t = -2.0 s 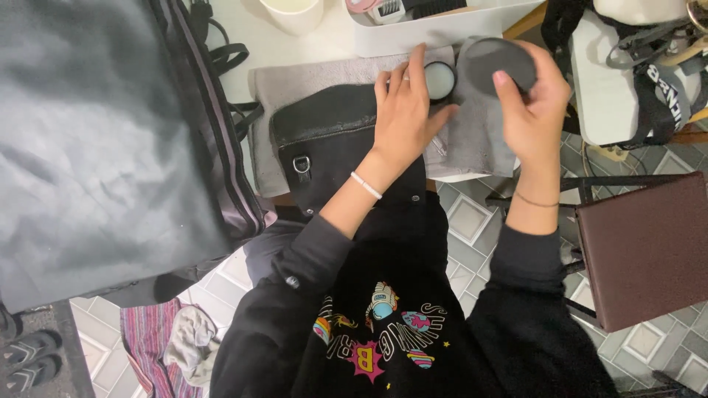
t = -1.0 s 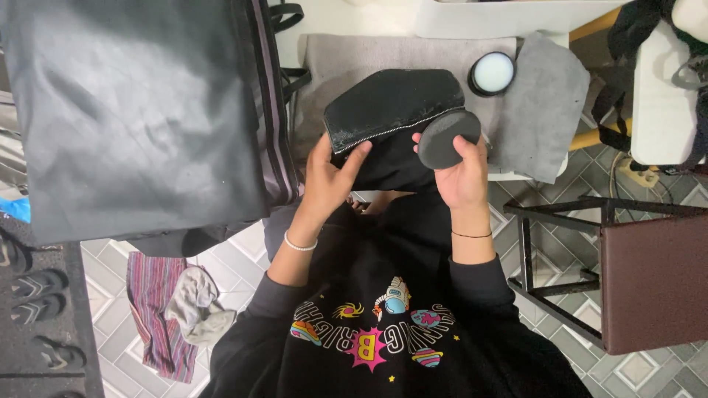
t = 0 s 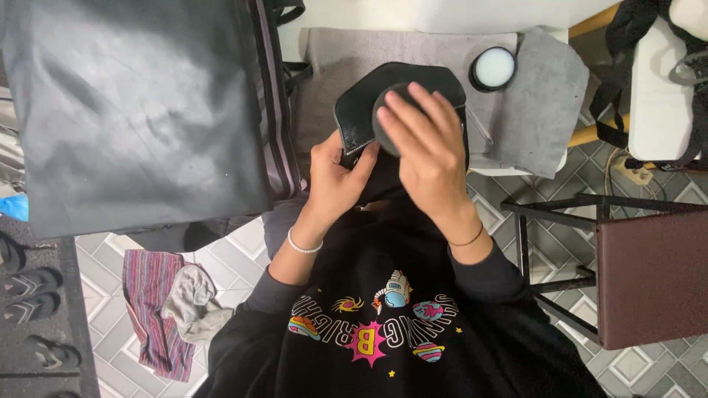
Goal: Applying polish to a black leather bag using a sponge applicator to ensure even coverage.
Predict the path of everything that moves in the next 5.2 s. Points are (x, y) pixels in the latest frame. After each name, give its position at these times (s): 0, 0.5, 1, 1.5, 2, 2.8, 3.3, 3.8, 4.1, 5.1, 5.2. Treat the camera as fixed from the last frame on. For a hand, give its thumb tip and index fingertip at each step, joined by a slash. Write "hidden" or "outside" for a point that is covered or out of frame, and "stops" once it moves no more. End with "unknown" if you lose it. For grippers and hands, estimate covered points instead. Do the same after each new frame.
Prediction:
small black leather bag: (398, 116) (394, 114) (394, 115) (397, 116) (402, 122) (406, 125) (411, 126) (419, 126) (418, 123) (413, 117) (409, 117)
round dark gray sponge applicator: (403, 118) (401, 128) (396, 136) (395, 138) (378, 140) (384, 127) (388, 126) (391, 124) (386, 130) (382, 132) (393, 125)
left hand: (372, 143)/(376, 144) (367, 143)/(370, 148) (361, 145)/(366, 141) (366, 146)/(371, 140) (361, 155)/(362, 163) (366, 153)/(360, 160) (365, 159)/(359, 164) (374, 156)/(369, 160) (371, 157)/(367, 160) (361, 154)/(370, 148) (367, 152)/(369, 154)
right hand: (401, 127)/(379, 110) (395, 139)/(371, 129) (391, 147)/(364, 141) (395, 147)/(363, 143) (382, 153)/(348, 155) (380, 133)/(357, 133) (383, 136)/(360, 133) (394, 129)/(361, 134) (385, 135)/(360, 136) (372, 157)/(352, 142) (393, 141)/(366, 129)

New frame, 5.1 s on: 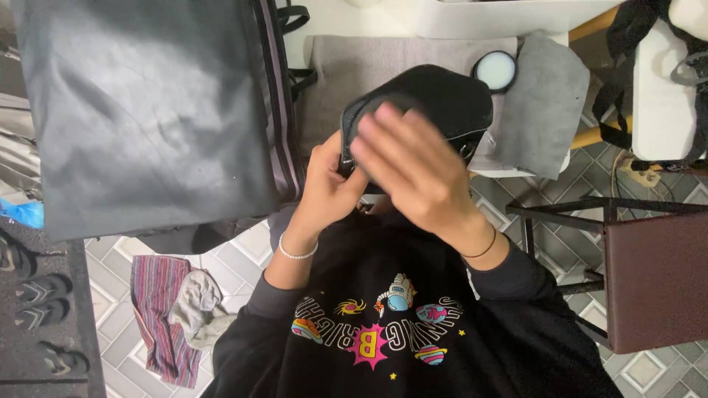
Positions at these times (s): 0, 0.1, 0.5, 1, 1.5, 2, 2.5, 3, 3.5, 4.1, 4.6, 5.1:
small black leather bag: (416, 119) (412, 119) (412, 116) (405, 113) (405, 110) (402, 105) (405, 101) (407, 100) (415, 103) (400, 108) (399, 122) (389, 138)
round dark gray sponge applicator: (386, 133) (397, 126) (382, 136) (404, 133) (409, 121) (395, 132) (409, 113) (389, 113) (403, 92) (544, 74) (512, 84) (492, 87)
left hand: (366, 155)/(374, 149) (371, 154)/(374, 155) (362, 156)/(358, 166) (368, 155)/(363, 166) (368, 152)/(359, 166) (355, 149)/(355, 160) (363, 139)/(366, 129) (359, 142)/(366, 139) (374, 136)/(381, 134) (357, 140)/(352, 126) (359, 173)/(348, 126) (259, 170)/(337, 127)
right hand: (376, 157)/(356, 143) (397, 141)/(370, 130) (370, 161)/(349, 150) (414, 152)/(375, 136) (403, 141)/(376, 119) (380, 156)/(358, 140) (400, 129)/(376, 107) (384, 143)/(352, 120) (399, 108)/(366, 90) (541, 79)/(570, 32) (513, 89)/(542, 59) (495, 91)/(508, 58)

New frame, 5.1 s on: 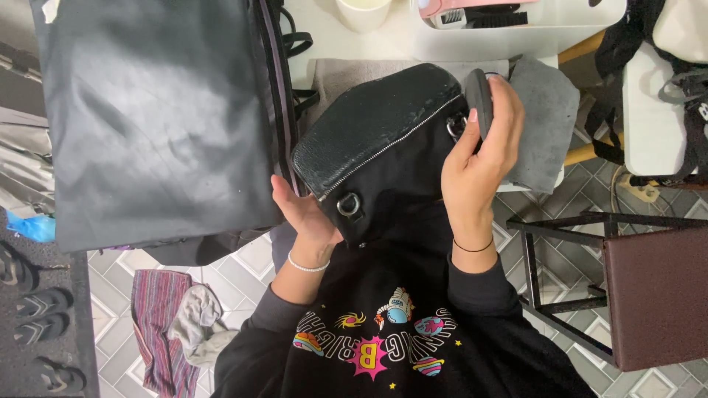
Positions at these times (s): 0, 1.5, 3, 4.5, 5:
small black leather bag: (385, 153) (383, 142) (380, 144) (386, 143) (389, 139)
round dark gray sponge applicator: (479, 105) (384, 117) (384, 99) (400, 85) (368, 131)
left hand: (261, 183)/(335, 142) (331, 134)/(355, 129) (323, 129)/(355, 117) (332, 122)/(350, 100) (332, 127)/(346, 102)
right hand: (482, 109)/(493, 78) (399, 117)/(362, 113) (397, 100)/(362, 89) (420, 97)/(381, 71) (380, 143)/(336, 127)

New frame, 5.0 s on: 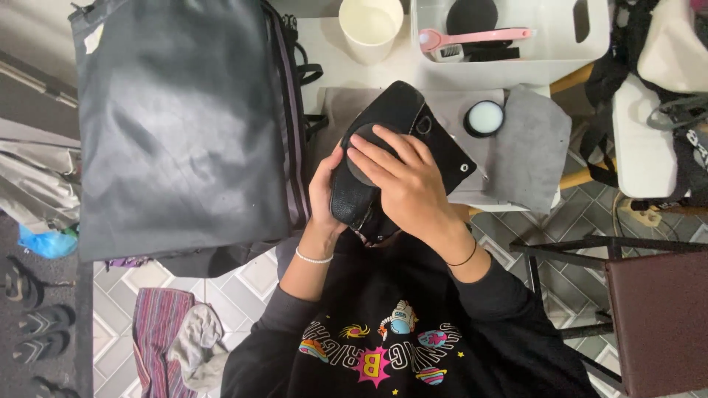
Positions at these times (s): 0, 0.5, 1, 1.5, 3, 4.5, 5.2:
round dark gray sponge applicator: (375, 153) (406, 121) (389, 140) (390, 124) (400, 176) (418, 149) (386, 183)
left hand: (341, 149)/(354, 127) (345, 147)/(358, 124) (341, 149)/(353, 124) (345, 148)/(358, 118) (334, 149)/(345, 128) (332, 143)/(343, 129) (327, 143)/(340, 133)
right hand: (386, 163)/(347, 149) (422, 134)/(386, 108) (407, 154)/(364, 137) (406, 137)/(366, 122) (406, 186)/(377, 174) (425, 158)/(407, 137) (392, 194)/(367, 180)

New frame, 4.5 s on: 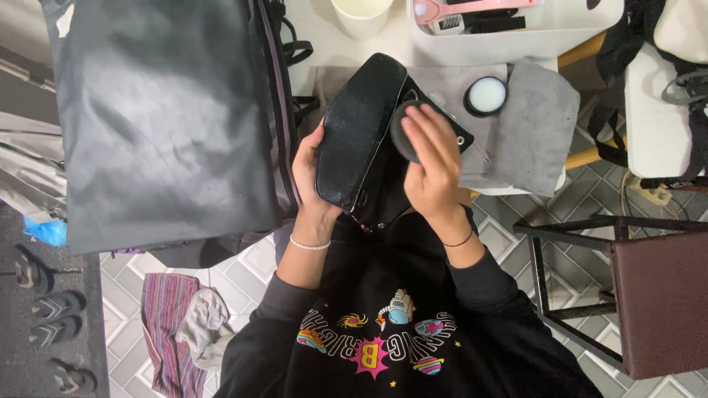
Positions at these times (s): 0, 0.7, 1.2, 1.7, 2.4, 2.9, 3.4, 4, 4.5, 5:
round dark gray sponge applicator: (414, 132) (380, 168) (373, 170) (404, 99) (363, 153) (366, 139) (372, 113) (498, 132) (524, 141) (533, 141)
left hand: (324, 126)/(335, 111) (318, 126)/(332, 115) (318, 124)/(332, 112) (325, 126)/(344, 108) (321, 127)/(336, 110) (324, 127)/(341, 109) (327, 123)/(344, 100) (330, 99)/(343, 74) (373, 120)/(323, 69) (473, 123)/(458, 73)
right hand: (421, 141)/(402, 119) (386, 180)/(359, 166) (380, 182)/(350, 170) (418, 110)/(389, 91) (370, 163)/(337, 161) (377, 151)/(341, 140) (382, 124)/(346, 111) (497, 140)/(509, 110) (522, 146)/(538, 129) (533, 144)/(553, 127)

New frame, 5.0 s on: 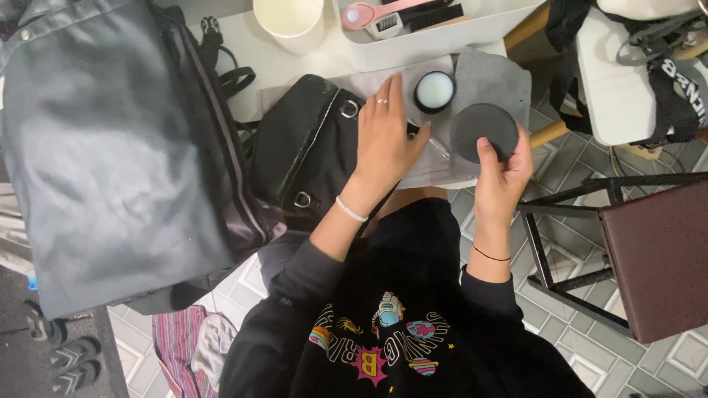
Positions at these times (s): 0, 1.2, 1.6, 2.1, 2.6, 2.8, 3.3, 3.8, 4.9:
small black leather bag: (330, 149) (330, 149) (330, 149) (330, 149) (330, 149) (330, 149) (330, 149) (338, 152) (341, 168)
round dark gray sponge applicator: (483, 134) (418, 150) (409, 170) (414, 164) (491, 158) (500, 158) (491, 156) (425, 143) (401, 138)
small black jar of white polish: (434, 92) (389, 151) (391, 147) (396, 142) (429, 112) (438, 87) (423, 87) stops
left hand: (425, 122)/(399, 76) (400, 172)/(380, 127) (400, 165)/(379, 128) (400, 162)/(384, 127) (435, 134)/(422, 92) (445, 111)/(432, 68) (436, 130)/(418, 80) (276, 87)/(276, 104) (291, 154)/(312, 169)
right hand: (484, 137)/(500, 116) (424, 155)/(408, 141) (409, 175)/(385, 166) (416, 171)/(392, 160) (496, 161)/(498, 141) (506, 161)/(509, 144) (498, 159)/(499, 140) (424, 144)/(433, 123) (405, 134)/(407, 121)

